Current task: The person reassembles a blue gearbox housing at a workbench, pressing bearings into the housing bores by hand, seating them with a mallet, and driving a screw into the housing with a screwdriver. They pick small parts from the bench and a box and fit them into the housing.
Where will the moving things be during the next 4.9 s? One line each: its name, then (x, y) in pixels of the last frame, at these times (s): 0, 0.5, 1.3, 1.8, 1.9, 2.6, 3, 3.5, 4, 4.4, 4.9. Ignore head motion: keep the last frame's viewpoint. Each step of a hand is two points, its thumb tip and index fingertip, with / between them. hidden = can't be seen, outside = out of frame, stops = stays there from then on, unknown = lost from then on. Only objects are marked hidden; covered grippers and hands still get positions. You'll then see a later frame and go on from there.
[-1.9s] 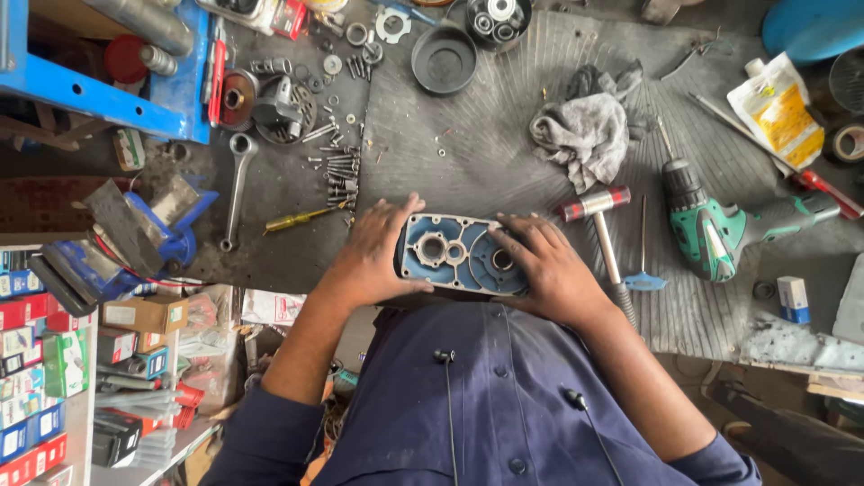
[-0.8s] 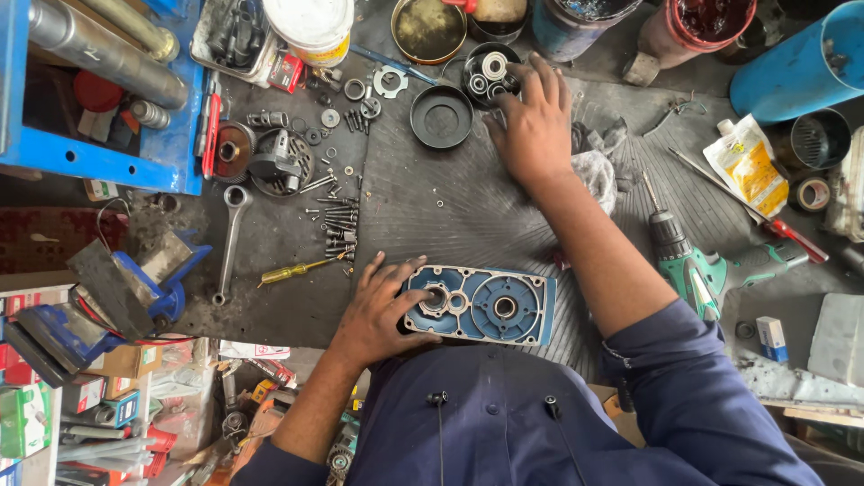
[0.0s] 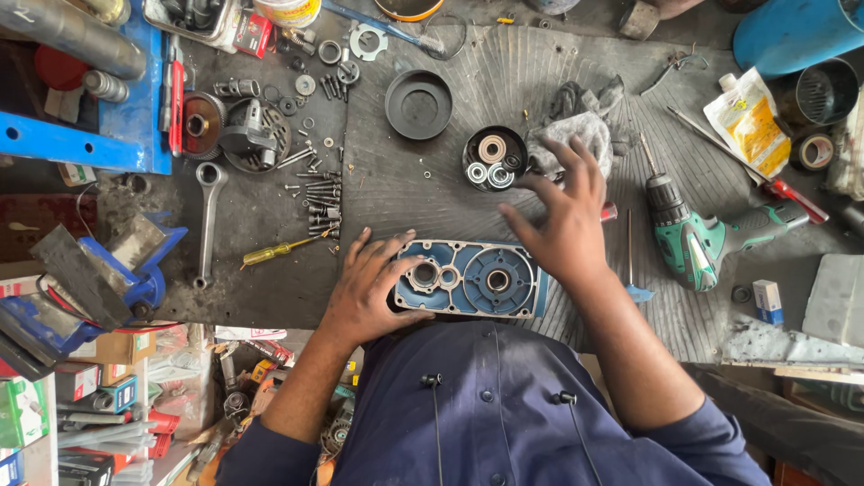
blue gearbox housing: (471, 279) (471, 278) (478, 274) (476, 275) (477, 276) (477, 274) (477, 274) (477, 276) (483, 272) (485, 263) (488, 273)
steel ball bearing: hidden (500, 180) (429, 268) (428, 272) (427, 272) (406, 268) (405, 257) (412, 261) (438, 270) (442, 261) (442, 270)
left hand: (430, 318)/(419, 259) (431, 316)/(419, 258) (432, 288)/(423, 252) (427, 284)/(417, 269) (427, 284)/(415, 268) (421, 270)/(402, 265) (415, 274)/(401, 262) (422, 279)/(412, 260) (437, 289)/(435, 272) (437, 272)/(439, 263) (425, 279)/(430, 257)
right hand: (506, 209)/(522, 184) (481, 213)/(503, 187) (444, 297)/(443, 266) (503, 178)/(503, 158) (502, 176)/(502, 157) (512, 215)/(523, 196) (473, 208)/(497, 177) (443, 294)/(448, 268) (455, 298)/(460, 274) (454, 293)/(459, 269) (450, 292)/(460, 254)

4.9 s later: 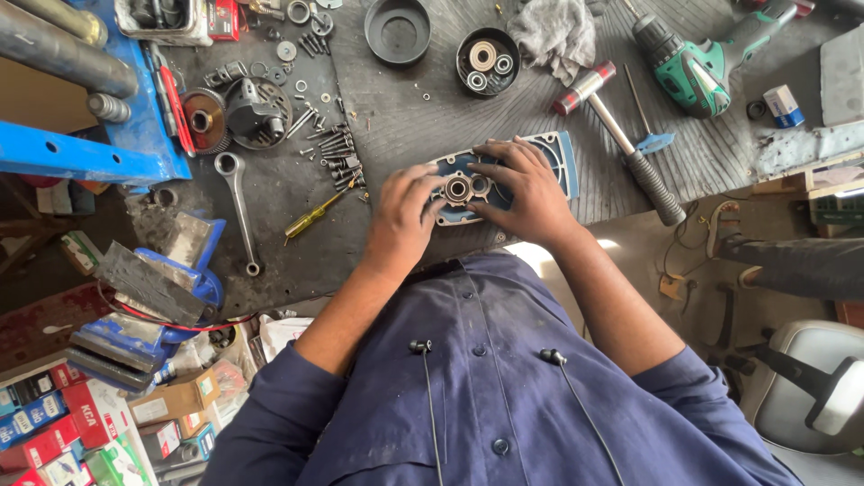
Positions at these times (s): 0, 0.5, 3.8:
blue gearbox housing: (501, 180) (501, 176) (538, 152)
steel ball bearing: (458, 189) (456, 186) (632, 109)
left hand: (444, 206)/(442, 179) (449, 200)/(433, 184) (649, 126)/(629, 107)
right hand: (471, 210)/(469, 169) (457, 203)/(458, 173) outside

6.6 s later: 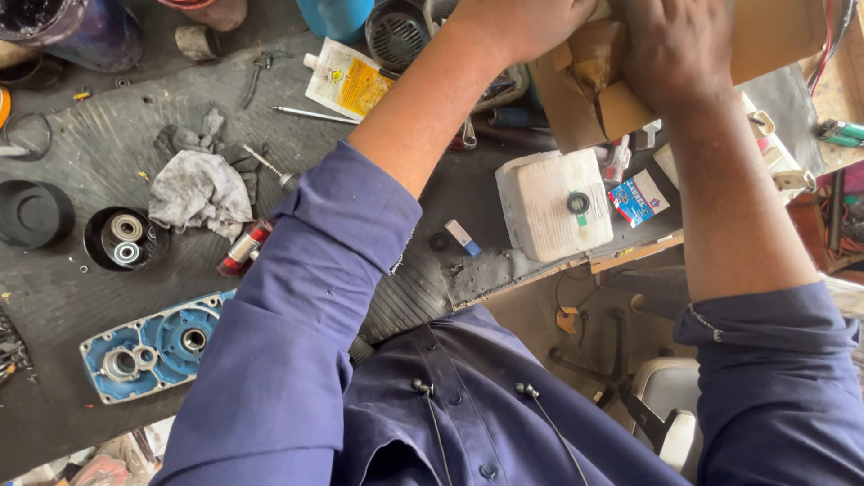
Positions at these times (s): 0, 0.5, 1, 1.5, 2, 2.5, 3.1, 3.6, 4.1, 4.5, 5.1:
blue gearbox housing: (159, 348) (159, 348) (159, 348) (159, 348) (159, 348) (159, 348) (159, 348) (151, 358) (176, 349) (165, 353) (194, 334)
steel ball bearing: hidden hidden hidden outside outside (387, 176) (142, 396) (123, 366) (157, 351) (121, 368) (160, 350)
right hand: (646, 25)/(635, 19) (641, 39)/(628, 23) (628, 36)/(625, 26) (622, 60)/(627, 54) (626, 54)/(638, 55) (673, 13)/outside (268, 342)/(246, 338) (173, 377)/(162, 359) (172, 365)/(157, 347) (196, 373)/(177, 317) (205, 368)/(178, 305)

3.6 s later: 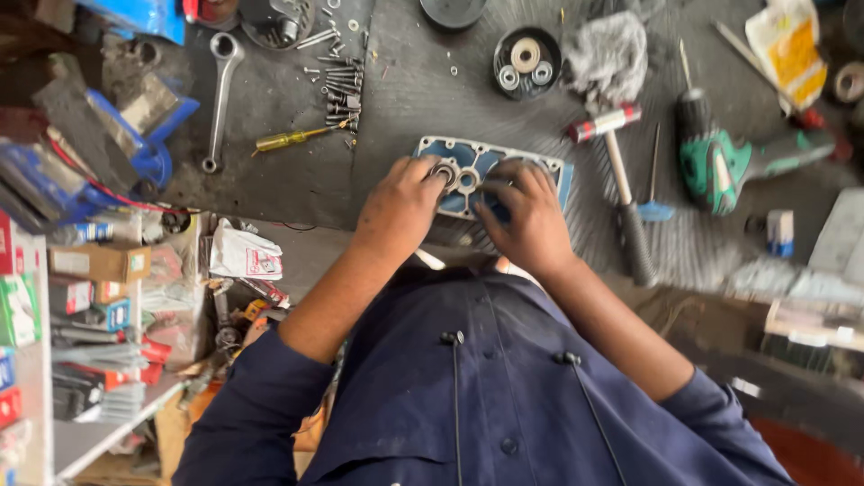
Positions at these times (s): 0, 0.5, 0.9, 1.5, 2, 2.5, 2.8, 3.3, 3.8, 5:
red-headed mallet: (620, 178) (620, 178) (620, 178) (620, 178) (626, 163) (633, 176) (632, 174) (623, 179) (618, 178) (495, 226)
chrome socket joint: hidden outside outside outside outside outside outside outside outside (370, 104)
left hand: (436, 192)/(439, 181) (448, 196)/(451, 185) (453, 183)/(436, 116) (454, 189)/(442, 137) (432, 177)/(416, 172) (271, 140)/(260, 109) (265, 151)/(252, 113) outside outside (451, 220)/(432, 117)
right hand: (480, 210)/(484, 188) (468, 199)/(469, 175) (490, 217)/(517, 157) (491, 217)/(516, 146) (604, 200)/(622, 199) (627, 224)/(657, 217) (630, 223)/(663, 217) (597, 221)/(646, 216) (591, 221)/(637, 218) (506, 273)/(520, 248)

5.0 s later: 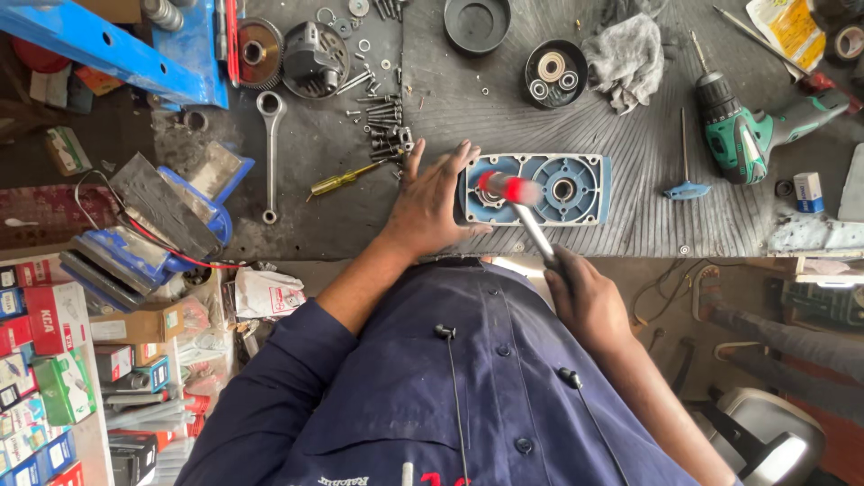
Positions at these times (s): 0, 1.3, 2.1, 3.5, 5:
red-headed mallet: (536, 234) (550, 228) (572, 218) (680, 330) (548, 212)
right hand: (550, 276)/(559, 250) (563, 276)/(574, 244) (578, 273)/(591, 241) (580, 287)/(592, 256) (567, 275)/(571, 236)

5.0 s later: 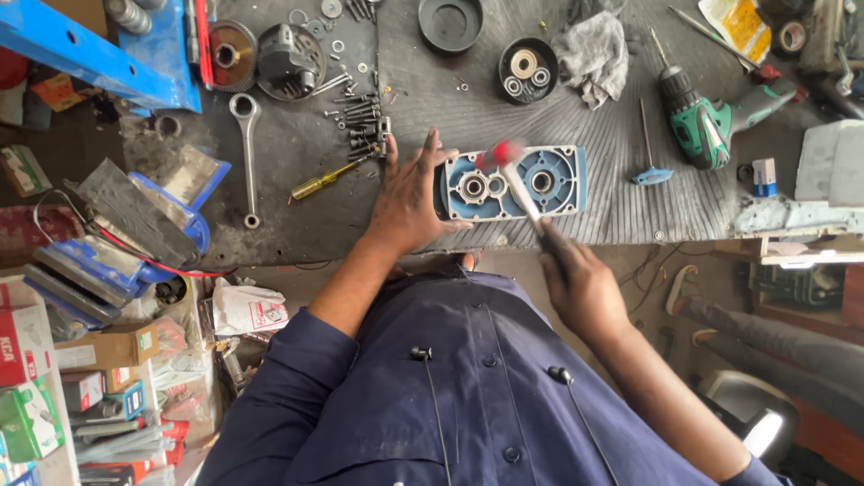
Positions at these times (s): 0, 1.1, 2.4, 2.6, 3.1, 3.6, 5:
red-headed mallet: (528, 205) (591, 193) (374, 160) (312, 171) (283, 184) (306, 147) (306, 147)
left hand: (471, 229)/(429, 130) (479, 217)/(479, 184) (390, 191)/(377, 160) (325, 203)/(300, 169) (298, 217)/(280, 183) (407, 215)/(400, 167) outside
right hand: (550, 267)/(551, 228) (559, 243)/(580, 212) (459, 249)/(466, 194) (463, 256)/(470, 198) (453, 246)/(467, 193) (473, 247)/(476, 207) (538, 223)/(550, 176)

